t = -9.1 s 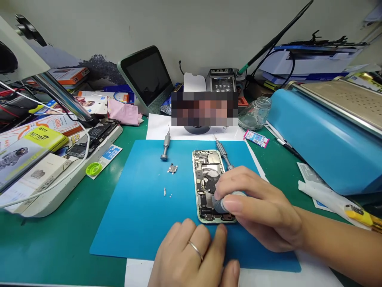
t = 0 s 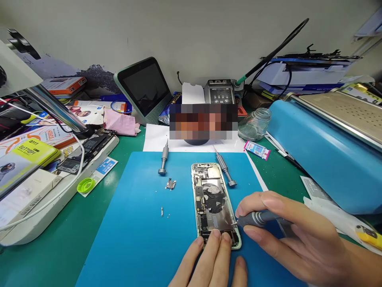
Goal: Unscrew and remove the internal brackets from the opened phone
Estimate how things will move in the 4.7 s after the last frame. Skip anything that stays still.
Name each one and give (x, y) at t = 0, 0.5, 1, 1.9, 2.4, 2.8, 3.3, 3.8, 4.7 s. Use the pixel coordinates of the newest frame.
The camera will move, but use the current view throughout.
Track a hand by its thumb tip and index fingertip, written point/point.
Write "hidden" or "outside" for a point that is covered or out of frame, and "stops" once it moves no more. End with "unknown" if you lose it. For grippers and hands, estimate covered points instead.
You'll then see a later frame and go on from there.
gray precision screwdriver: (258, 218) (262, 216) (264, 189) (284, 194) (260, 207) (245, 214) (231, 222) (227, 224) (219, 229)
small square metal bracket: (171, 184) (171, 184) (171, 184) (199, 194) (215, 210) (212, 211) (207, 214) (202, 218) (203, 217)
right hand: (253, 222)/(268, 199) (248, 219)/(259, 193) (253, 192)/(265, 159) (269, 194)/(265, 183) (224, 218)/(215, 202) (221, 217)/(211, 207) (215, 219)/(206, 212) (208, 222)/(204, 221) (211, 221)/(207, 224)

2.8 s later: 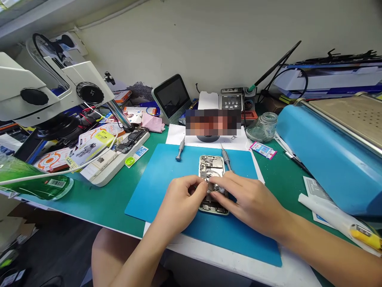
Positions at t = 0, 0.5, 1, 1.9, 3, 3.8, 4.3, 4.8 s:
gray precision screwdriver: (233, 190) (224, 197) (220, 197) (213, 198) (214, 200) (218, 205) (218, 207) (219, 207)
small square metal bracket: (210, 186) (208, 191) (204, 193) stops
left hand: (207, 181)/(207, 197) (192, 183)/(196, 191) (193, 187)/(195, 195) (199, 192)/(203, 192) (197, 202)/(203, 191) (198, 206)/(204, 192) stops
right hand: (215, 189)/(209, 183) (212, 194)/(207, 189) (208, 196)/(205, 196) (208, 191)/(206, 195) (207, 193)/(206, 195) (215, 190)/(204, 194) (218, 191)/(202, 194) (217, 193)/(203, 196)

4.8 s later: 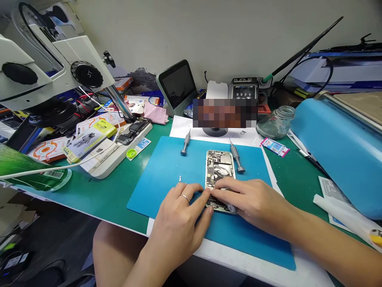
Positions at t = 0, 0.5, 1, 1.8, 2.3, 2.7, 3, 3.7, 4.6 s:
gray precision screwdriver: (229, 206) (235, 200) (241, 190) (266, 155) (259, 154) (265, 163) (273, 172) (291, 165) (267, 152)
left hand: (208, 205)/(212, 189) (207, 205)/(212, 191) (209, 207)/(214, 191) (216, 223)/(214, 193) (215, 217)/(214, 192) (214, 223)/(213, 194) (215, 222)/(214, 195) (217, 222)/(214, 195) (218, 225)/(215, 193)
right hand: (227, 191)/(211, 194) (233, 188)/(218, 189) (230, 192)/(218, 176) (250, 153)/(245, 136) (253, 152)/(250, 158) (247, 154)/(255, 172) (257, 148)/(263, 160) (291, 163)/(291, 165) (270, 156)/(266, 152)

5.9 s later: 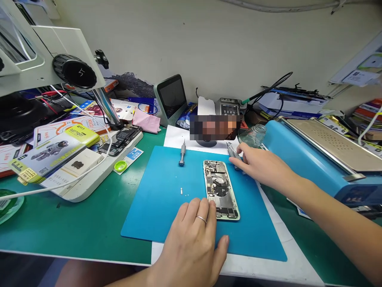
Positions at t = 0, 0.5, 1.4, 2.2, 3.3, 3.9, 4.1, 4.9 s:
gray precision screwdriver: (182, 153) (183, 156) (215, 173) (206, 185) (237, 174) (231, 182) (233, 179) (230, 181)
left hand: (226, 234)/(217, 202) (225, 233)/(217, 202) (227, 233)/(216, 200) (226, 233)/(215, 212) (211, 204)/(210, 195) (205, 208)/(208, 194) (208, 211)/(208, 195) (207, 204)/(210, 198)
right hand: (230, 157)/(238, 157) (186, 155)/(185, 159) (215, 178)/(217, 162) (205, 187)/(200, 177) (244, 168)/(247, 155) (237, 176)/(238, 164) stops

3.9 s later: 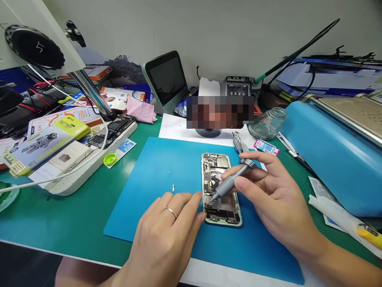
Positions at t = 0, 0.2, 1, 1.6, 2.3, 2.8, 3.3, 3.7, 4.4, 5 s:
left hand: (197, 210)/(202, 194) (200, 215)/(202, 195) (200, 206)/(204, 199) (197, 204)/(203, 205) (199, 205)/(203, 210) (197, 205)/(202, 208) (198, 206)/(204, 209) (197, 206)/(203, 208) (197, 205)/(204, 203) (196, 205)/(203, 209)

